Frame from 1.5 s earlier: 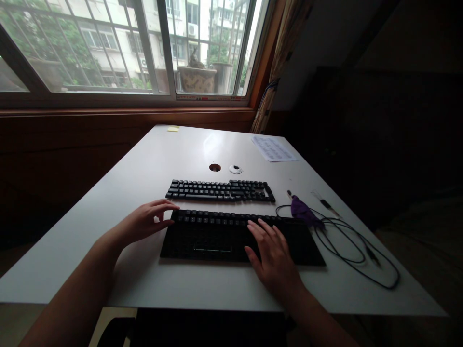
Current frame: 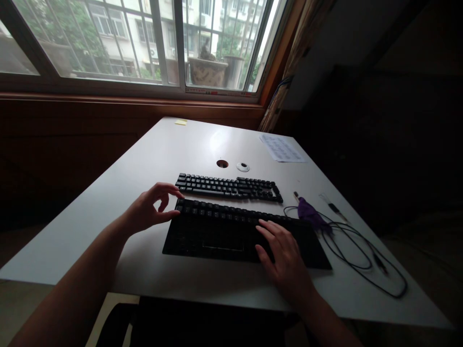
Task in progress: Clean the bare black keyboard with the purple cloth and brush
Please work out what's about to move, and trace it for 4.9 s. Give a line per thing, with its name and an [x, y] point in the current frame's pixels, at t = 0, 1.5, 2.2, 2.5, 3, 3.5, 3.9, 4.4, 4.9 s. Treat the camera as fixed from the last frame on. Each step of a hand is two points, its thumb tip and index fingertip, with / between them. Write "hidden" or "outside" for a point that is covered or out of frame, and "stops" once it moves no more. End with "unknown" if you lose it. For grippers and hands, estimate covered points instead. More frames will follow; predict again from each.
purple cloth: [310, 214] [307, 210] [244, 232] [242, 233] [241, 223] stops
left hand: [178, 212]/[177, 193] [180, 213]/[178, 198] [183, 213]/[174, 200] stops
right hand: [260, 247]/[257, 228] [314, 212]/[312, 210] [247, 223]/[241, 221] [238, 228]/[234, 218] [242, 226]/[235, 221] [245, 229]/[236, 224] [241, 226]/[234, 217] [242, 226]/[235, 222] [244, 226]/[236, 222]

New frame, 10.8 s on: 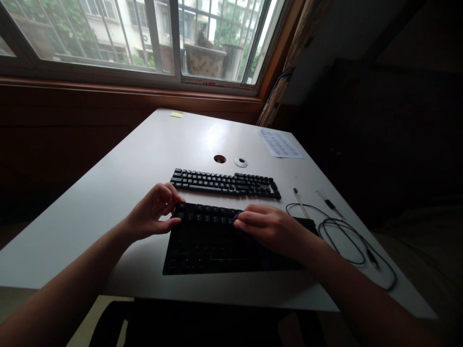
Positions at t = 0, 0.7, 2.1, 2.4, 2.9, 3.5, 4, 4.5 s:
purple cloth: [239, 225] [240, 223] [241, 223] [242, 223] [244, 232] [245, 234] [249, 231] [243, 229]
right hand: [243, 227]/[236, 227] [243, 227]/[235, 223] [247, 231]/[240, 231] [249, 229]/[239, 226] [240, 228]/[240, 225] [242, 226]/[238, 230] [250, 229]/[247, 228] [239, 233]/[236, 229]

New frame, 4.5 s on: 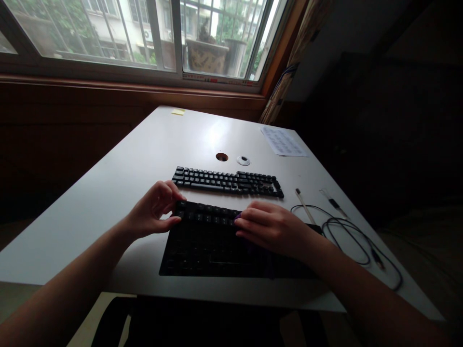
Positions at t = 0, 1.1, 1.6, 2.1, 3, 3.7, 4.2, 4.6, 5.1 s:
right hand: [241, 233]/[238, 229] [241, 226]/[238, 224] [246, 230]/[241, 226] [246, 230]/[238, 224] [247, 231]/[240, 229] [246, 230]/[237, 223] [249, 234]/[242, 231] [245, 232]/[238, 224] [250, 235]/[243, 232]

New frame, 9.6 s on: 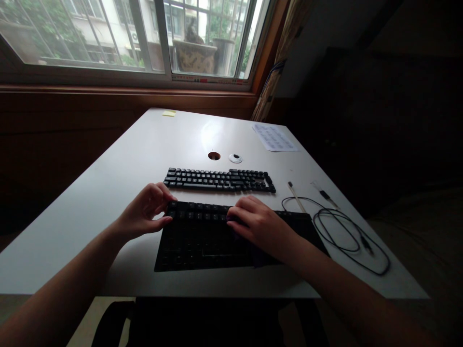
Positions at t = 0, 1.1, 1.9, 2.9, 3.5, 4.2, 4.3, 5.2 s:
purple cloth: [239, 231] [236, 224] [250, 232] [312, 216] [291, 211] [326, 205] [324, 205] [306, 203]
left hand: [169, 220]/[159, 206] [169, 219]/[159, 205] [169, 218]/[159, 204] [164, 211]/[156, 207] [162, 210]/[151, 207] [162, 211]/[155, 209] [163, 210]/[154, 210] [163, 205]/[166, 203]
right hand: [230, 223]/[229, 218] [232, 224]/[225, 219] [250, 223]/[245, 222] [323, 200]/[321, 198] [297, 200]/[294, 199] [352, 188]/[349, 185] unknown

